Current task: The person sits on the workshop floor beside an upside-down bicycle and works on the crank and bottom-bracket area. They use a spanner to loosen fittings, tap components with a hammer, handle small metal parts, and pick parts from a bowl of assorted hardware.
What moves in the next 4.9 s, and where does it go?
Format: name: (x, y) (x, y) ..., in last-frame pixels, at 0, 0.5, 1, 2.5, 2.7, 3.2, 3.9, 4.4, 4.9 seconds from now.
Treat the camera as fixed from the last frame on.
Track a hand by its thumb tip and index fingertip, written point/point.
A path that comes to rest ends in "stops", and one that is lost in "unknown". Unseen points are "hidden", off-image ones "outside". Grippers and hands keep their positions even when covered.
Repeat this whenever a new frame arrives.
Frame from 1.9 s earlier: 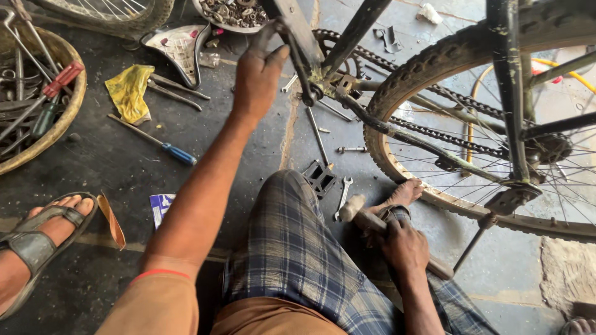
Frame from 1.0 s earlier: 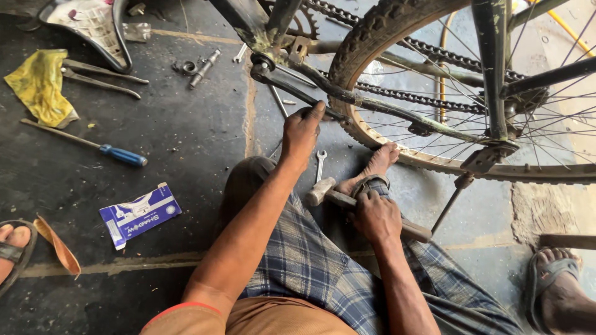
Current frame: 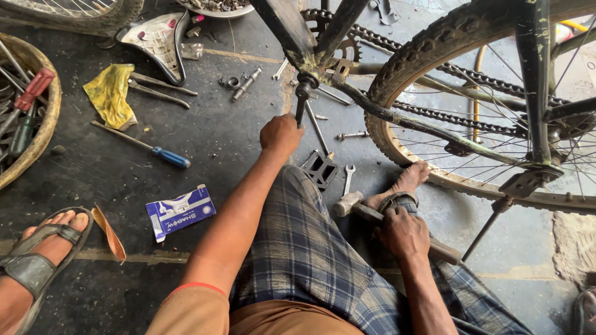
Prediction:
black bicycle crank arm: (301, 104) (300, 112) (302, 114) (276, 88) (278, 59) (350, 105) (343, 111) stops
wooden-handled hammer: (377, 218) (378, 218) (379, 221) (381, 218) (380, 217) (383, 215) (363, 104) (366, 106) (406, 145)
left hand: (302, 127)/(291, 125) (290, 138)/(287, 139) (308, 182)/(316, 183) (280, 82)/(279, 93) (296, 64)/(289, 60) (353, 112)/(345, 110) (370, 127)/(372, 132) (377, 129)/(377, 132) (374, 131)/(371, 138)
right hand: (376, 230)/(389, 218) (376, 231)/(390, 220) (376, 232)/(390, 220) (379, 228)/(392, 218) (378, 228)/(391, 218) (380, 225)/(393, 219) (360, 128)/(372, 118) (373, 133)/(381, 121) (387, 132)/(405, 102)

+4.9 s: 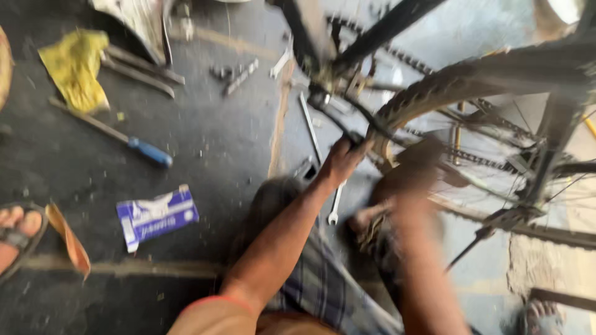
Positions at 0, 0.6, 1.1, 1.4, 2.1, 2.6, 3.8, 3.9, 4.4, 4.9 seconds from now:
black bicycle crank arm: (335, 119) (336, 117) (314, 105) (306, 105) (270, 64) (294, 60) (331, 124) (332, 124) (268, 96) (256, 83)
wooden-handled hammer: (414, 172) (396, 168) (382, 232) (366, 246) (358, 244) (354, 243) (354, 248) (354, 248) (351, 243) (348, 240)
left hand: (369, 143)/(364, 149) (367, 142)/(360, 148) (316, 135)/(308, 132) (294, 126)/(286, 123) (241, 50)/(242, 18) (291, 28)/(283, 13) (352, 138)/(343, 152) (354, 138)/(346, 151) (260, 104)/(248, 99) (227, 67)/(217, 54)
right hand: (396, 156)/(418, 129) (390, 151)/(408, 129) (375, 236)/(370, 228) (359, 243)/(357, 236) (353, 245)/(348, 239) (349, 243)/(345, 239) (348, 247)/(345, 241) (348, 247)/(345, 241) (346, 243)/(341, 240) (344, 240)/(339, 236)

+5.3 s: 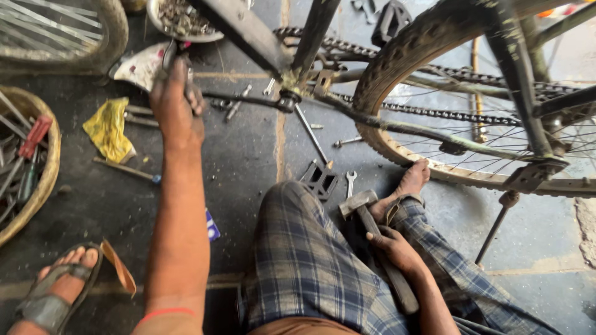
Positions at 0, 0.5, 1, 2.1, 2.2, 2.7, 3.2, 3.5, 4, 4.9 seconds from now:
black bicycle crank arm: (240, 99) (285, 80) (334, 112) (335, 133) (332, 131) (299, 116) (306, 119) (310, 124) (304, 120) (309, 124)
wooden-handled hammer: (375, 234) (376, 234) (378, 242) (378, 243) (378, 242) (379, 232) (382, 227) (384, 228) (382, 228) (391, 234)
left hand: (177, 68)/(185, 76) (284, 78)/(286, 66) (340, 108)/(350, 125) (371, 149)/(369, 155) (368, 151)/(364, 154) (311, 138)/(287, 130) (317, 137)/(308, 137) (301, 135)/(311, 148) (296, 130)/(305, 138) (291, 136)/(316, 144)
right hand: (369, 234)/(367, 232) (368, 234)/(365, 233) (370, 239)/(367, 235) (374, 247)/(371, 245) (374, 246)/(371, 244) (374, 232)/(371, 232) (377, 227)/(373, 228) (380, 230)/(377, 232) (379, 231)/(376, 232) (391, 231)/(385, 235)

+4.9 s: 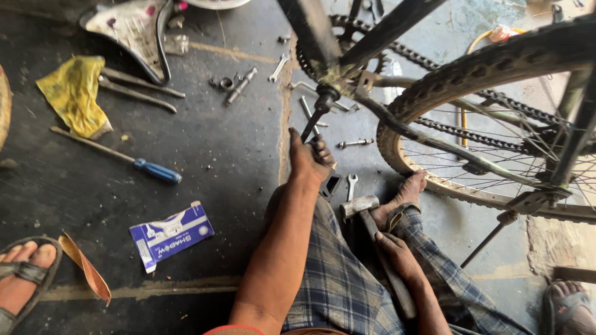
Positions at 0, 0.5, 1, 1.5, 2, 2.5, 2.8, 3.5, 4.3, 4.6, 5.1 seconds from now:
black bicycle crank arm: (314, 121) (322, 124) (282, 101) (272, 98) stops
wooden-handled hammer: (376, 237) (381, 239) (377, 242) (370, 241) (368, 240) (368, 240) (369, 237) (372, 234) (374, 232) (362, 233) (366, 233)
long steel punch rod: (310, 119) (310, 119) (310, 119) (310, 119) (310, 119) (326, 150) (315, 129) (294, 218) (316, 130) (327, 65) (322, 60)
left hand: (289, 129)/(316, 142) (304, 133)/(332, 137) (263, 97)/(272, 102) (247, 89)/(253, 97) (253, 125)/(244, 128) (310, 141)/(320, 137) (316, 136)/(318, 133) (306, 153)/(313, 148) (305, 106)/(309, 108) (315, 16)/(323, 21) (318, 12)/(327, 14)
right hand: (378, 235)/(369, 238) (383, 236)/(376, 242) (378, 237)/(372, 240) (372, 239)/(366, 242) (369, 236)/(362, 242) (369, 237)/(361, 242) (369, 235)/(361, 240) (370, 234)/(379, 223) (370, 238)/(386, 233) (355, 250)/(354, 247) (360, 249)/(359, 242)

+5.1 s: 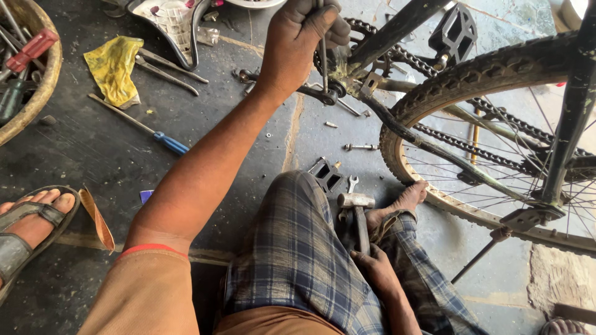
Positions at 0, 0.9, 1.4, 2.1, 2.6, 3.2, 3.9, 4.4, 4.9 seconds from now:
wooden-handled hammer: (362, 237) (385, 211) (381, 225) (376, 245) (358, 254) stops
long steel punch rod: (322, 48) (334, 39) (334, 36) (235, 70) (201, 156) (252, 196) stops
left hand: (332, 14)/(340, 17) (350, 16)/(352, 24) (344, 24)/(345, 29) (217, 51)/(222, 52) (191, 130)/(201, 139) (243, 174)/(238, 167) (281, 156)/(276, 131) (261, 161)/(267, 153) (268, 167)/(271, 157)
right hand: (354, 251)/(355, 246) (371, 233)/(378, 219) (478, 27)/outside (375, 258)/(379, 247) (355, 264)/(363, 256) (331, 190)/(341, 172) (325, 183)/(335, 170) (355, 153)/(369, 153) (388, 134)/(400, 136)

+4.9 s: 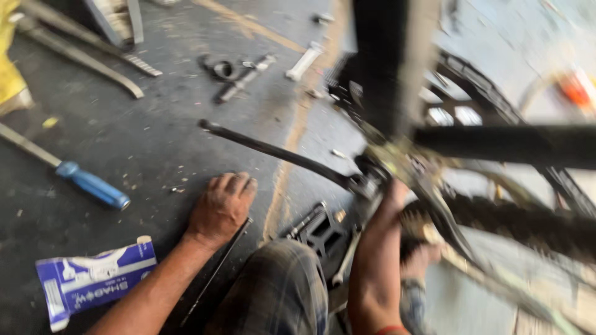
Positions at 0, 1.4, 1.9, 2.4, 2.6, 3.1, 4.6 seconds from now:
silver cotter pin: hidden hidden hidden (389, 269) (395, 279) (406, 296) (367, 291)
left hand: (247, 197)/(253, 182) (251, 184)/(250, 178) (244, 167)/(240, 171) (276, 186)/(272, 185) (339, 238)/(336, 234) (392, 291)/(388, 284) (361, 285)/(371, 237)
right hand: (400, 145)/(412, 148) (385, 139)/(388, 142) (353, 196)/(349, 183) (400, 283)/(398, 268) (405, 299)/(411, 282) (407, 312)/(425, 301) (376, 299)/(398, 284)

